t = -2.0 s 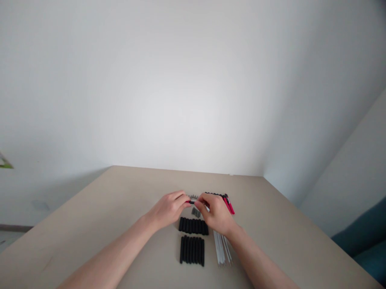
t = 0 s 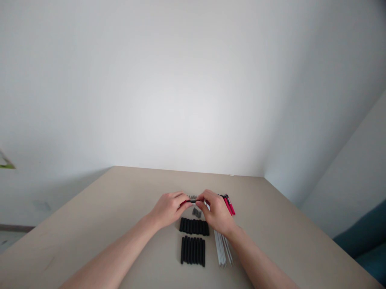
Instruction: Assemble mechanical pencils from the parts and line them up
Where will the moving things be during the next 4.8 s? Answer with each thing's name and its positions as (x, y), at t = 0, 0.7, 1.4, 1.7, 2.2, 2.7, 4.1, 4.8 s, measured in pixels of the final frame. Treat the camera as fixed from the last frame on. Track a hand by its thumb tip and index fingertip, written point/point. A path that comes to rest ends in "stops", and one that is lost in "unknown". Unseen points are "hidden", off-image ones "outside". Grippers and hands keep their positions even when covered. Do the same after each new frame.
black pencil tube: (193, 201) (193, 200) (195, 200) (196, 199) (197, 198) (192, 208) (175, 251) (180, 256)
left hand: (190, 203)/(189, 204) (188, 202)/(188, 203) (188, 203)/(188, 205) (183, 202)/(182, 208) (181, 199)/(180, 205) stops
right hand: (199, 201)/(198, 205) (199, 200)/(199, 205) (202, 200)/(200, 200) (203, 199)/(201, 200) (206, 198)/(202, 199) (200, 204)/(196, 206) (193, 232)/(178, 239) (192, 241)/(178, 251)

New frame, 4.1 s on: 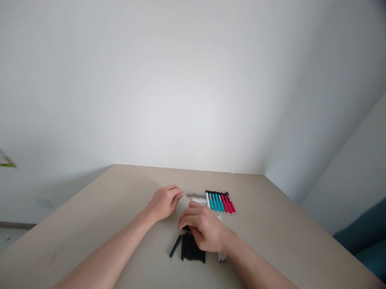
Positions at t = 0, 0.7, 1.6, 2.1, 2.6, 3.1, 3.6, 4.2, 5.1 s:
thin white refill: (185, 192) (186, 191) (187, 193) (187, 200) (187, 206) (188, 206) (189, 207) (191, 202) (223, 211)
left hand: (182, 193)/(182, 200) (182, 192)/(182, 199) (184, 195)/(182, 201) (188, 202)/(184, 208) (188, 207)/(186, 214) (189, 207)/(183, 217) (190, 209)/(185, 218) (188, 203)/(186, 211) (184, 194)/(186, 195)
right hand: (193, 228)/(179, 234) (192, 236)/(179, 245) (205, 193)/(201, 194) (197, 202)/(194, 202) (196, 201)/(191, 202) (209, 203)/(204, 210) (208, 204)/(202, 211) (198, 199)/(197, 204) (232, 218)/(231, 225)

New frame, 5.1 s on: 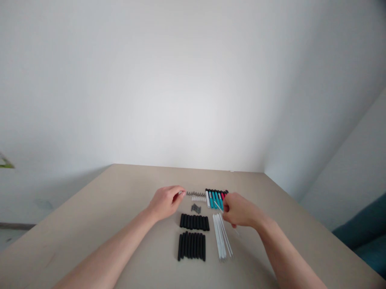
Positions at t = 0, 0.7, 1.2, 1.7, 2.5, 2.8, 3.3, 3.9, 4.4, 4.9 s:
red pencil barrel with black clip: hidden hidden (183, 202) (189, 189) (196, 192) (199, 189) stops
thin white refill: (222, 210) (228, 237) (230, 241) stops
left hand: (183, 194)/(185, 194) (177, 192)/(186, 191) (176, 188)/(183, 179) (182, 185)/(184, 183) (190, 199)/(189, 201) (189, 199)/(188, 200) (187, 200)/(189, 203) (188, 204)/(191, 208) (188, 202)/(194, 205) (189, 202)/(194, 206)
right hand: (231, 216)/(231, 224) (233, 232)/(236, 240) (197, 207)/(196, 205) (201, 195)/(198, 200) (208, 187)/(204, 186) (210, 186)/(206, 186) stops

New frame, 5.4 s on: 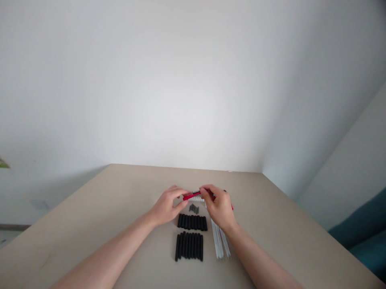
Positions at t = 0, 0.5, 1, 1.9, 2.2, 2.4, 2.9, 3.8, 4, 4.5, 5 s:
red pencil barrel with black clip: (192, 195) (196, 192) (233, 185) (230, 198) hidden hidden hidden (231, 196) (231, 196) (231, 198) (231, 200)
left hand: (186, 200)/(192, 194) (189, 199)/(192, 201) (180, 192)/(184, 191) (177, 190)/(181, 190) (176, 190)/(181, 189) (176, 190)/(181, 189) (175, 190)/(180, 189) (175, 189)/(180, 189) (176, 190)/(181, 189) stops
right hand: (203, 190)/(200, 191) (196, 192)/(193, 194) (231, 184)/(229, 187) (231, 191)/(233, 194) (225, 190)/(225, 190) (225, 190)/(225, 191) (226, 206)/(223, 209) (217, 224)/(222, 227) (217, 223)/(223, 228) (221, 209)/(219, 212) (216, 209)/(212, 212)

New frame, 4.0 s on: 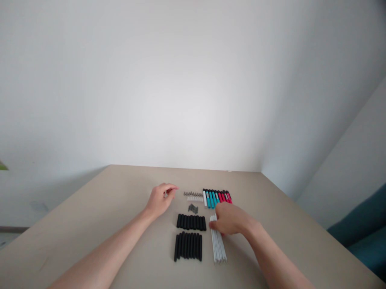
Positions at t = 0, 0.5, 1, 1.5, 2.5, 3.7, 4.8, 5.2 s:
red pencil barrel with black clip: (229, 197) (229, 199) (229, 200) (229, 202) (217, 182) (181, 191) (177, 200) (176, 200)
left hand: (174, 191)/(179, 189) (173, 191)/(179, 190) (174, 193)/(180, 192) (174, 193)/(179, 192) (180, 192)/(184, 186) (176, 195)/(188, 189) (180, 199)/(184, 201) (180, 199)/(184, 201)
right hand: (215, 224)/(221, 228) (220, 209)/(217, 213) (215, 210)/(211, 213) (231, 193)/(232, 196) (218, 184)/(219, 189) (203, 192)/(200, 193) (221, 216)/(226, 221) (223, 223)/(228, 225)

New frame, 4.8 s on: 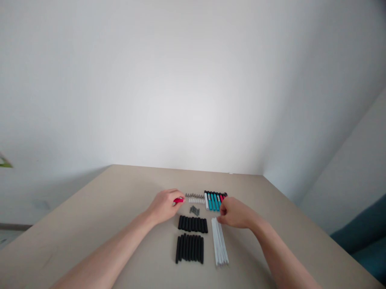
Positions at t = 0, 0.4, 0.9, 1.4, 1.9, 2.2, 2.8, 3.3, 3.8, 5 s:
red pencil barrel with black clip: (179, 201) (178, 201) (179, 201) (181, 203) (186, 206) (177, 196) (178, 197) (181, 199) (185, 201) (186, 197)
thin white refill: hidden hidden (225, 239) (218, 232) (203, 223) (194, 192) (197, 198) (204, 193) (202, 194) (200, 200)
right hand: (223, 218)/(228, 223) (225, 225)/(229, 228) (224, 223)/(224, 224) (216, 216)/(221, 219) (195, 212)/(194, 215) (206, 192)/(205, 194) (201, 200)/(200, 201) (206, 195)/(206, 201) (204, 195)/(203, 200) (196, 199)/(191, 198)

